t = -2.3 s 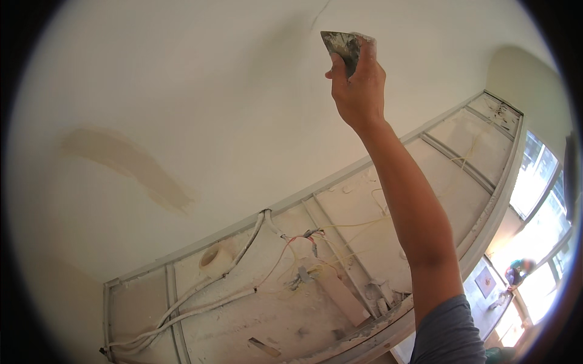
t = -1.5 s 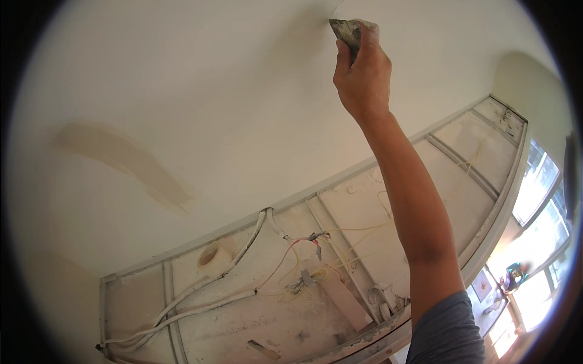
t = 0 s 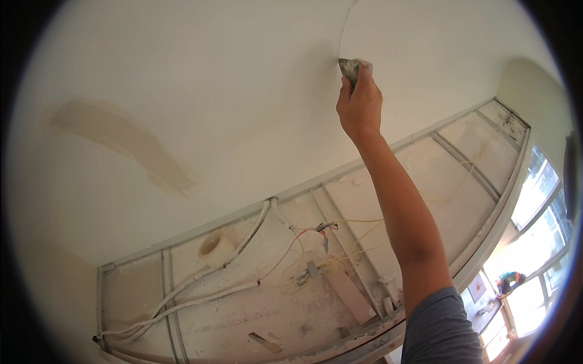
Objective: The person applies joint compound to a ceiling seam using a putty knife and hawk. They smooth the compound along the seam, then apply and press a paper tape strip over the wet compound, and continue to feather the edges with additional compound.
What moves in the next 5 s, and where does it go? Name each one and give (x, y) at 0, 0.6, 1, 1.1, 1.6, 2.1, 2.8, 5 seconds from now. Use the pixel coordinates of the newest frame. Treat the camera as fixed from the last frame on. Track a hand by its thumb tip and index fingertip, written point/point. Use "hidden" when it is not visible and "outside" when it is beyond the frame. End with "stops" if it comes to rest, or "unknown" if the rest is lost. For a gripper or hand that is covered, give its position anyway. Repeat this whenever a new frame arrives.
metal putty knife with dark handle: (352, 75) (344, 108) (343, 125) (343, 127) (354, 152) (427, 5) (419, 2) (388, 19)
right hand: (347, 79)/(352, 65) (342, 112)/(347, 96) (343, 131)/(345, 116) (343, 134)/(345, 119) (356, 156)/(357, 140) outside outside (370, 21)/(380, 10)

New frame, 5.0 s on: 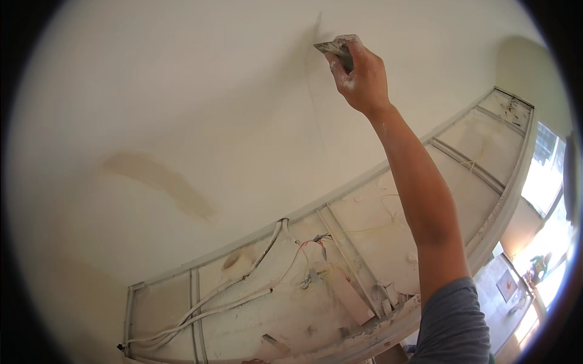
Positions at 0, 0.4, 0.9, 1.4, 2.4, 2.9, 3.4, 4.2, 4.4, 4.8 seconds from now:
metal putty knife with dark handle: (342, 54) (337, 56) (333, 83) (336, 120) (315, 55) (313, 54) (296, 83) (302, 78) (296, 89) (302, 126)
right hand: (328, 60)/(333, 48) (324, 59)/(330, 49) (326, 90)/(329, 80) (332, 125)/(333, 116) (310, 44)/(327, 43) (311, 42)/(330, 41) (294, 77)/(304, 72) (298, 72)/(302, 72) (293, 89)/(302, 79) (300, 124)/(307, 116)

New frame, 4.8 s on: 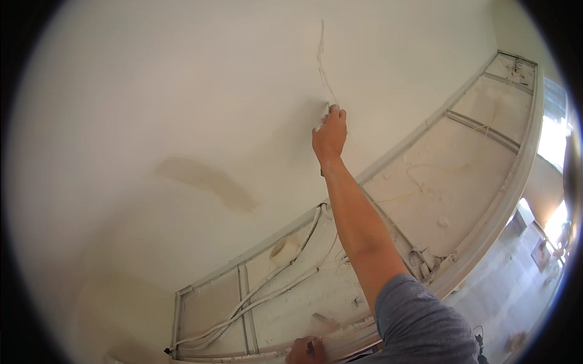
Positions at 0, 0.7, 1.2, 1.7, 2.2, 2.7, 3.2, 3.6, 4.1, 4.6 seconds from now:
metal putty knife with dark handle: (326, 116) (321, 89) (327, 102) (322, 88) (326, 97) (327, 92) (335, 104) (394, 111) (461, 233) (464, 232)
left hand: (319, 340)/(313, 339) (319, 341)/(314, 341) (317, 339)/(311, 338) (318, 341)/(312, 340) (321, 344)/(316, 342) (324, 345)/(319, 345) (328, 346)/(320, 345) (325, 341)/(317, 340) (313, 338)/(307, 335) (305, 337)/(301, 335)
right hand: (324, 115)/(329, 106) (317, 94)/(321, 82) (324, 100)/(326, 95) (318, 88)/(321, 85) (324, 93)/(326, 93) (325, 85)/(327, 90) (331, 99)/(333, 94) (377, 103)/(380, 96) (460, 218)/(456, 217) (472, 216)/(468, 215)

